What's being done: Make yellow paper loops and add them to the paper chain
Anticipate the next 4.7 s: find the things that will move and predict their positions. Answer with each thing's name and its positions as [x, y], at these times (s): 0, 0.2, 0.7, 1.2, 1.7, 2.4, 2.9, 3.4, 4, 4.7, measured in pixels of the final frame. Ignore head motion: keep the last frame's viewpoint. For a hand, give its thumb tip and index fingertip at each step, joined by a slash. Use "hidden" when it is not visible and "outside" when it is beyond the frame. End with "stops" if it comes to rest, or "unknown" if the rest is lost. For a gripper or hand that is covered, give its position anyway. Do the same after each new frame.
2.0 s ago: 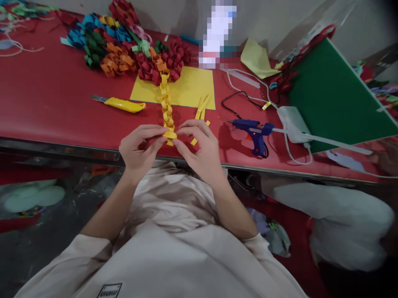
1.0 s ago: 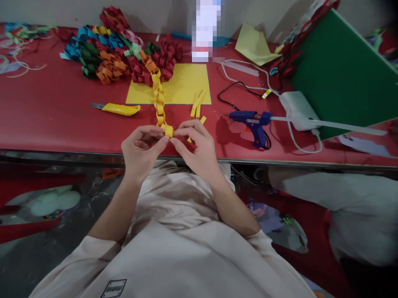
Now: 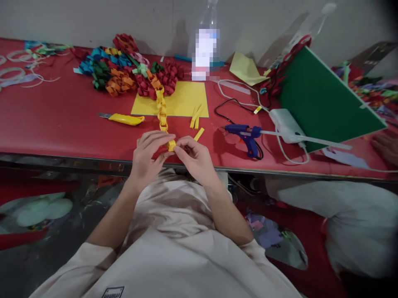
left hand: [176, 150]/[175, 137] [175, 150]/[177, 140] [167, 151]/[176, 143] [170, 150]/[167, 142] [163, 145]/[164, 138] [160, 147]/[161, 141] [155, 148]/[158, 148] [158, 151]/[160, 152] [154, 151]/[159, 150] [158, 145]/[154, 138]
right hand: [174, 148]/[175, 149] [169, 150]/[175, 151] [164, 150]/[173, 154] [173, 143]/[171, 146] [180, 147]/[167, 143] [170, 151]/[159, 151] [166, 154]/[160, 148] [166, 151]/[165, 152] [168, 150]/[165, 150] [164, 148]/[162, 147]

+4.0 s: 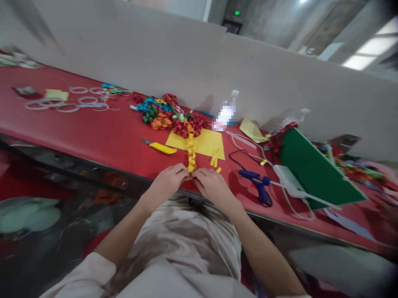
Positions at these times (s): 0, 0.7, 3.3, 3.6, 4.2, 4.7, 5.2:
left hand: [185, 177]/[188, 177] [193, 174]/[188, 167] unknown

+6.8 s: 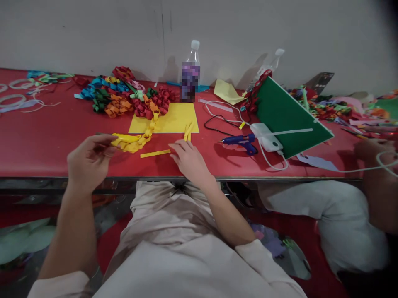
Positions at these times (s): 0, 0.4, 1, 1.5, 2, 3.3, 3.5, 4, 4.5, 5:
yellow paper chain: [141, 139] [137, 139] [164, 139] [163, 138] [168, 146] stops
yellow paper strip: [156, 153] [171, 163] [199, 151] [192, 142] [191, 156] [200, 177] [198, 176] [198, 170] [201, 209] [184, 181]
left hand: [117, 146]/[114, 137] [117, 148]/[110, 133] [185, 166]/[187, 147] [177, 158]/[181, 149] [183, 154]/[179, 147] [183, 189]/[189, 189] [183, 181]/[194, 171] [198, 176]/[208, 169] [209, 211]/[197, 222] [192, 188]/[198, 187]
right hand: [173, 155]/[169, 148] [185, 162]/[183, 163] [207, 162]/[202, 155] [193, 157]/[194, 145] [205, 166]/[199, 165] [213, 165]/[207, 174] [209, 185]/[202, 180] [201, 179]/[199, 180] [204, 203]/[201, 203] [196, 189]/[195, 189]

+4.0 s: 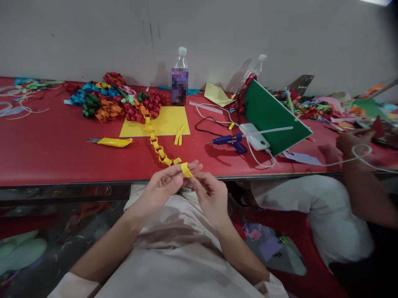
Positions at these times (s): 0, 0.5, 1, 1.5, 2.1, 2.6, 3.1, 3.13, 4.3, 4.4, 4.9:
yellow paper chain: [157, 147] [157, 147] [157, 147] [157, 145] [157, 143] [154, 142] [153, 139] [153, 139] [148, 140] [147, 140] [146, 142]
yellow paper strip: [186, 170] [189, 208] [174, 181] [191, 174] [185, 163] [177, 159] [173, 156] [171, 155] [154, 156] [154, 156] [157, 161]
blue hot glue gun: [230, 142] [230, 142] [230, 142] [230, 142] [230, 142] [230, 142] [230, 142] [230, 142] [229, 144] [226, 144] [202, 163]
left hand: [185, 176]/[195, 168] [195, 209]/[186, 222] [181, 188]/[188, 187] [176, 163]/[176, 158] [174, 162]/[177, 156] [170, 156]/[171, 154] [170, 159]/[168, 151] [169, 158]/[168, 151] [151, 155]/[149, 149] [150, 156]/[149, 150] [156, 160]/[153, 154]
right hand: [190, 179]/[188, 179] [192, 202]/[190, 202] [185, 189]/[184, 189] [199, 167]/[201, 169] [192, 159]/[192, 159] [185, 156]/[190, 149] [180, 158]/[177, 152] [179, 159]/[176, 154] [224, 149]/[228, 147] [221, 152]/[224, 151] [194, 174]/[204, 171]

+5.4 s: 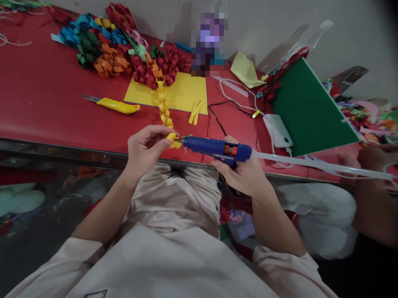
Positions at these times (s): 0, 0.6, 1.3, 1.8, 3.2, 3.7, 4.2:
yellow paper strip: [174, 140] [174, 139] [175, 140] [175, 139] [180, 144] [181, 144] [183, 146]
blue hot glue gun: [221, 150] [220, 149] [220, 149] [221, 150] [244, 137] stops
left hand: [173, 139]/[170, 131] [174, 138]/[169, 131] [175, 139]/[171, 131] [175, 138]/[171, 131] [176, 148]/[176, 141] [178, 149]/[176, 144] [181, 150]/[177, 146]
right hand: [210, 159]/[219, 159] [211, 158]/[219, 159] [211, 158]/[218, 158] [211, 158]/[216, 157] [183, 149]/[185, 142] [184, 149]/[181, 144] [189, 148]/[188, 144]

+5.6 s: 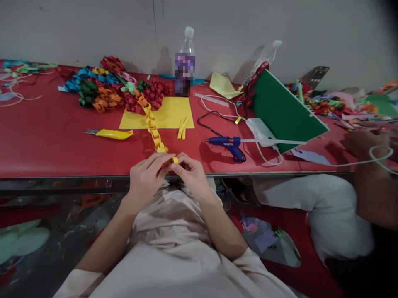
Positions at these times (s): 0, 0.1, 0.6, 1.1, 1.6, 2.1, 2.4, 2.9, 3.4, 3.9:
left hand: [171, 166]/[175, 156] [171, 166]/[176, 156] [168, 164]/[173, 159] [169, 164]/[173, 156] [169, 164]/[173, 157] [167, 162]/[170, 154] [167, 160]/[170, 153] [171, 164]/[168, 153] [166, 160]/[168, 159] [160, 160]/[164, 168]
right hand: [170, 166]/[174, 169] [170, 165]/[177, 171] [168, 164]/[177, 169] [166, 161]/[176, 168] [168, 158]/[177, 166] [171, 160]/[178, 168] [169, 160]/[175, 166] [169, 158]/[175, 165] [171, 157]/[173, 161] [174, 151]/[176, 164]

